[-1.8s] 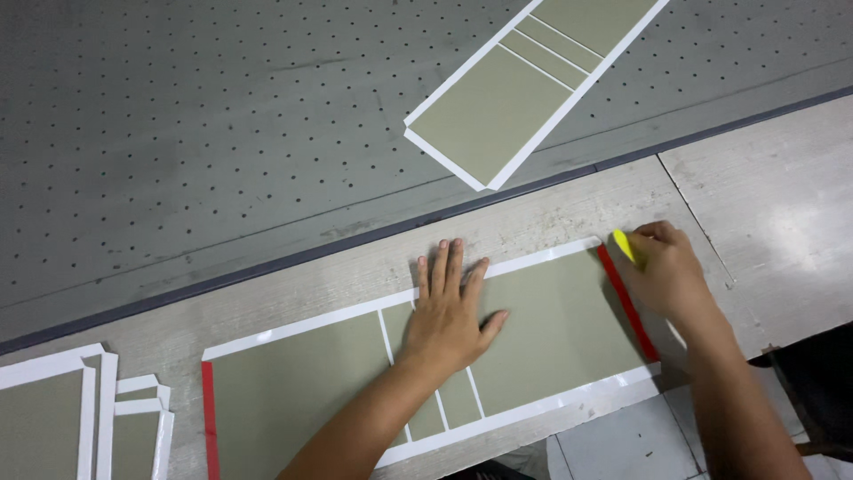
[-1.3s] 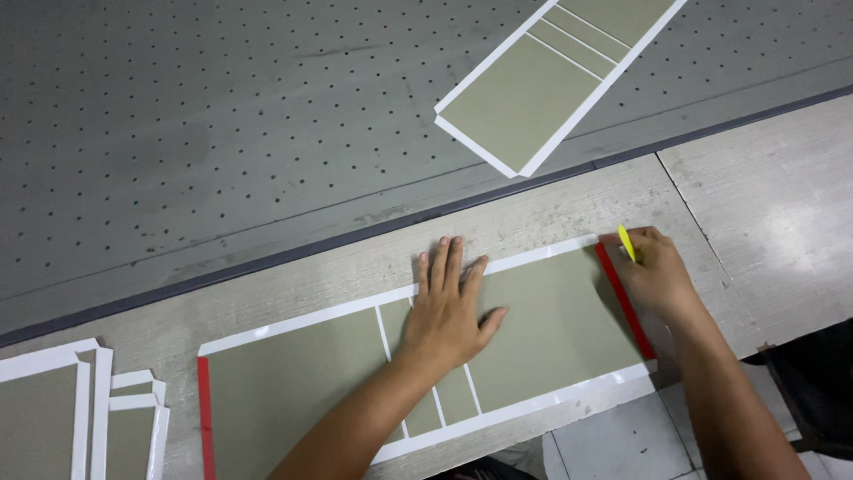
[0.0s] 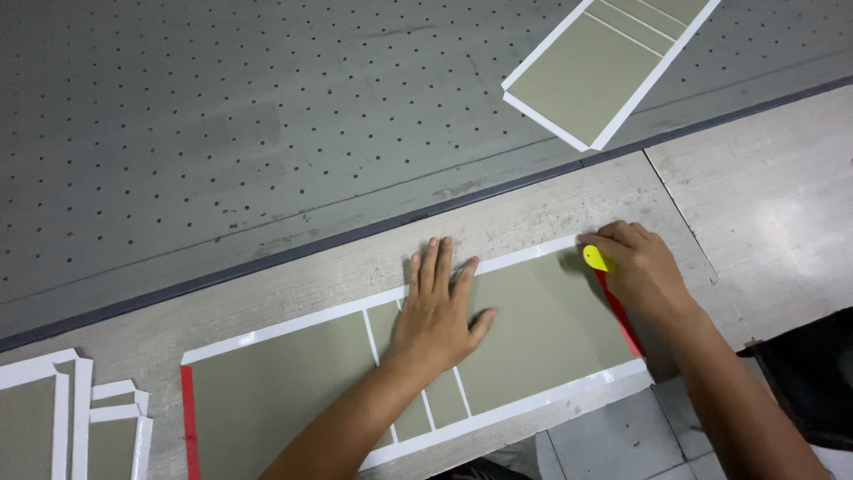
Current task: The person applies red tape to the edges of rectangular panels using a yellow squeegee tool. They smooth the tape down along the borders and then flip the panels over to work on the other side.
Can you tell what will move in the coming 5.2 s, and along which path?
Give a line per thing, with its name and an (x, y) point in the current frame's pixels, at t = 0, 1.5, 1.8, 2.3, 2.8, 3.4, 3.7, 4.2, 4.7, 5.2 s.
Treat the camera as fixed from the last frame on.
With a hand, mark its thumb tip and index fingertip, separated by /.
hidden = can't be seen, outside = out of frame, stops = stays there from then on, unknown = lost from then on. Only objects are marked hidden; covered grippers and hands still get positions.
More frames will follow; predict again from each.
yellow squeegee: (598, 260) (642, 281) (610, 301) (574, 217) (613, 259) (538, 303) (542, 288) (501, 284) (468, 318) (468, 290)
left hand: (493, 313)/(472, 260) (516, 312)/(479, 251) (520, 312)/(479, 251) (519, 313)/(484, 266) (495, 299)/(491, 266) (475, 306)/(473, 287) (449, 339)/(430, 285) (442, 342)/(432, 292) (429, 344)/(417, 293) (352, 361)/(342, 319)
right hand: (610, 256)/(583, 241) (626, 284)/(617, 271) (609, 308)/(632, 323) (569, 235)/(571, 239) (618, 276)/(586, 260) (557, 315)/(524, 316) (558, 302)/(528, 295) (516, 310)/(498, 306) (483, 327)/(452, 328) (466, 302)/(460, 302)

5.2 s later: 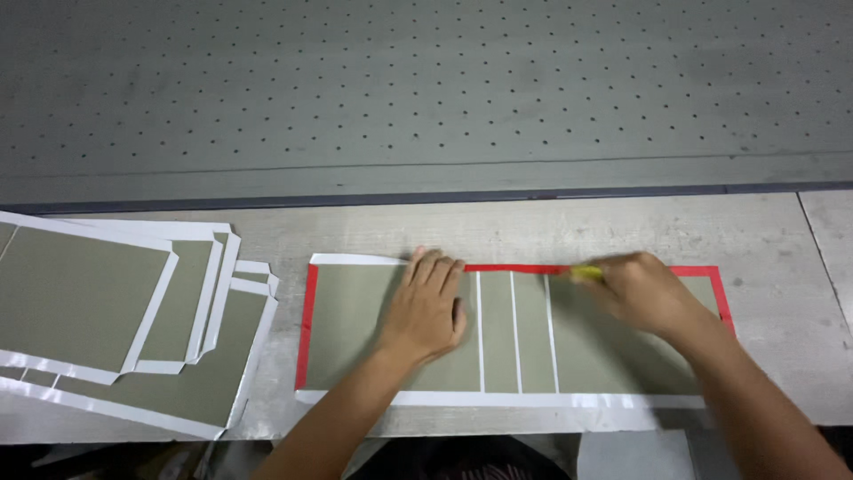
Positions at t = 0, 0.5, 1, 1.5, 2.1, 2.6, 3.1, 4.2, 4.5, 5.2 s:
yellow squeegee: (585, 273) (514, 280) (498, 313) (453, 263) (437, 282) (421, 288) (392, 291) (450, 261) (710, 264) (723, 328)
left hand: (462, 305)/(461, 265) (449, 311)/(456, 268) (432, 307)/(441, 270) (383, 314)/(394, 272) (377, 311)/(389, 272) (346, 305)/(355, 272) (342, 304)/(350, 277) (341, 315)/(336, 264) (369, 308)/(343, 262) (614, 334)/(583, 260)
right hand: (581, 283)/(571, 283) (529, 287)/(503, 282) (510, 325)/(478, 319) (471, 273)/(449, 263) (438, 295)/(437, 293) (436, 297)/(419, 297) (392, 287)/(381, 287) (449, 265)/(477, 267) (697, 256)/(731, 289) (722, 340)/(717, 322)

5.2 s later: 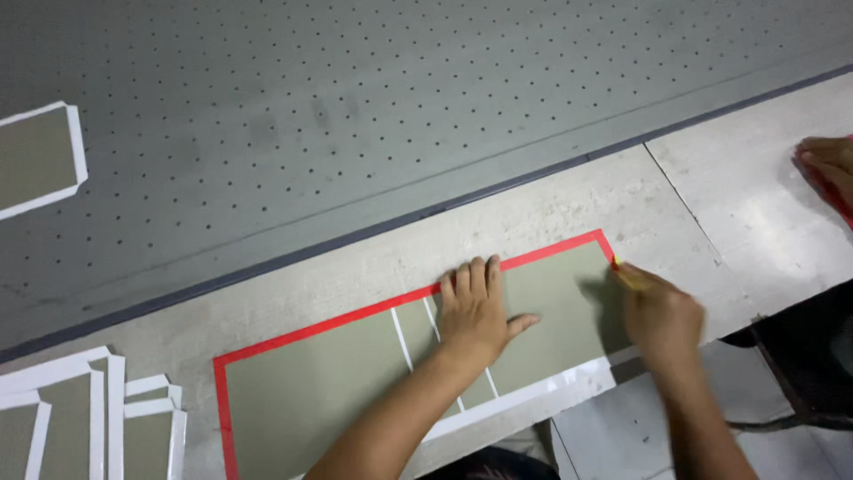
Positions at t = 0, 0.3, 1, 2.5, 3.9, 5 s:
yellow squeegee: (628, 277) (608, 324) (551, 342) (252, 314) (654, 201) (674, 196)
grey panel with red edges: (443, 356) (444, 356) (440, 255) (467, 341) stops
white-edged grey panel with red back: (33, 163) (33, 163) (33, 163) (33, 163) (33, 163) (238, 110)
left hand: (541, 315)/(494, 255) (538, 321)/(502, 253) (335, 306)/(334, 301) (348, 399)/(279, 372) (352, 405)/(276, 373) (107, 186)/(81, 229)
right hand: (630, 289)/(622, 273) (602, 328)/(592, 310) (559, 364)/(519, 314) (247, 332)/(262, 305) (641, 210)/(655, 210) (652, 199)/(663, 199)

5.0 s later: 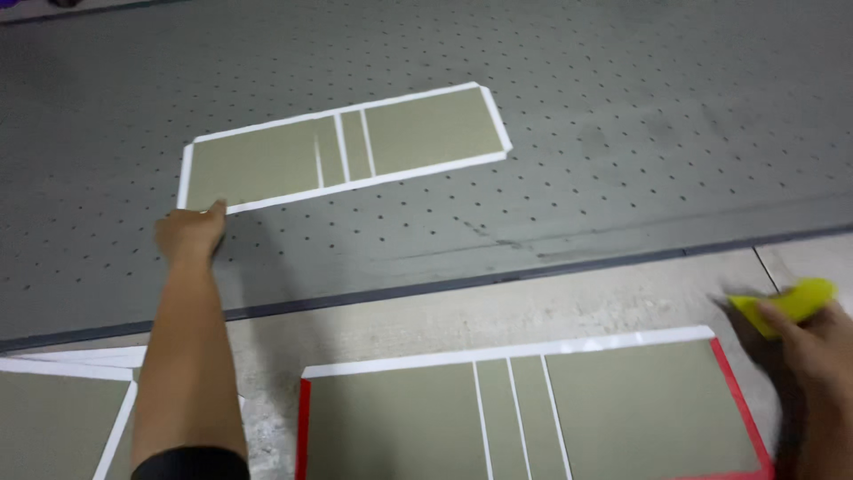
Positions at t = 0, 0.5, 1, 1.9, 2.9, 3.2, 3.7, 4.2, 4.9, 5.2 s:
yellow squeegee: (780, 305) (780, 297) (774, 296) (771, 300) (693, 285) outside outside (622, 352) (317, 341) (313, 342)
white-edged grey panel with red back: (343, 147) (372, 141) (385, 141) (443, 148) (649, 216) (783, 295) outside stops
left hand: (222, 198)/(194, 230) (243, 194)/(224, 221) (238, 183)/(211, 186) (391, 170)/(358, 174) (679, 277)/(689, 298) outside unknown
right hand: (751, 303)/(765, 305) (760, 295)/(773, 291) (757, 294)/(773, 287) (755, 298)/(770, 293) (714, 292)/(709, 283) (852, 378)/outside outside (604, 366)/(599, 366) (308, 361)/(325, 343) (310, 361)/(323, 330)

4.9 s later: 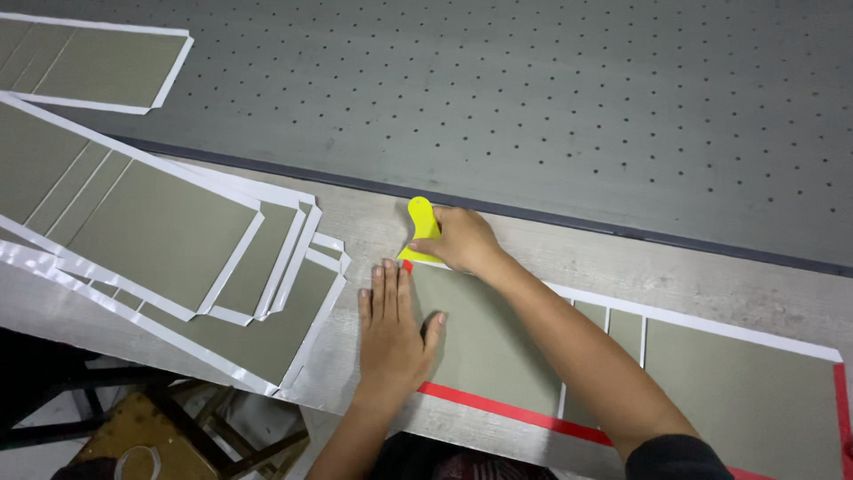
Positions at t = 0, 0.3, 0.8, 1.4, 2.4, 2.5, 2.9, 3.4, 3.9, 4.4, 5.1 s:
yellow squeegee: (421, 232) (413, 234) (830, 281) (838, 333) (851, 359) outside (849, 372) (782, 371) (743, 366) (690, 378) (667, 369)
left hand: (439, 316)/(401, 269) (444, 318)/(403, 270) (418, 319)/(388, 266) (660, 361)/(660, 295) (681, 377)/(656, 295) (683, 378)/(658, 294) (683, 378)/(661, 296) (666, 374)/(656, 314) (637, 352)/(650, 322) (622, 343)/(632, 314) (547, 337)/(567, 302)
right hand: (409, 246)/(426, 237) (407, 249)/(424, 227) (785, 288)/(824, 308) (812, 343)/(842, 355) (831, 366)/outside (835, 369)/outside (820, 376)/(838, 388) (792, 372)/(757, 344) (760, 387)/(722, 353) (725, 401)/(677, 374) (677, 382)/(644, 363)

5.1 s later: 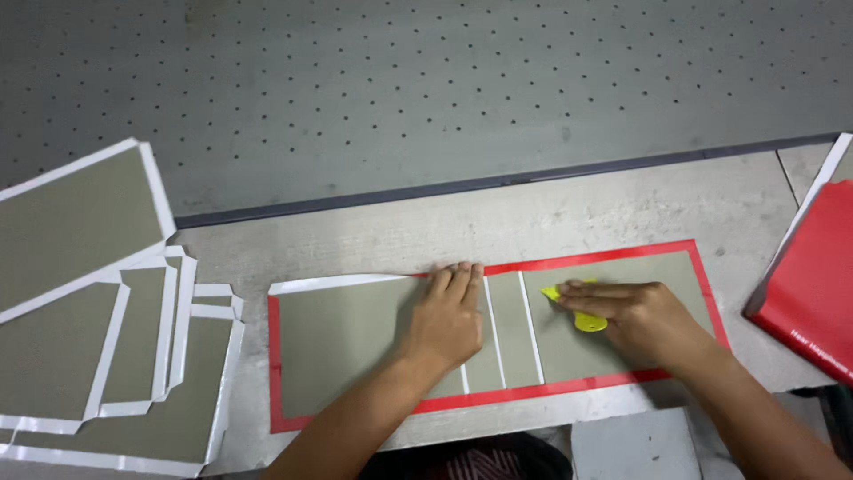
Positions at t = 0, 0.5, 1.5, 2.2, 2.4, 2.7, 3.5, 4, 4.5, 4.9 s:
yellow squeegee: (580, 304) (523, 281) (545, 273) (490, 281) (474, 322) (439, 299) (412, 293) (365, 318) (348, 308) (330, 299)
left hand: (468, 309)/(478, 269) (467, 308)/(477, 271) (463, 309)/(470, 271) (393, 321)/(402, 281) (391, 325)/(399, 287) (387, 322)/(397, 284) (335, 335)/(343, 292) (326, 333)/(336, 292) (285, 337)/(297, 298) (287, 334)/(291, 314)
right hand: (592, 313)/(558, 305) (546, 294)/(513, 288) (575, 293)/(532, 273) (492, 287)/(475, 284) (486, 329)/(459, 317) (462, 306)/(424, 302) (418, 298)/(414, 301) (384, 329)/(355, 321) (354, 309)/(349, 311) (357, 310)/(342, 307)

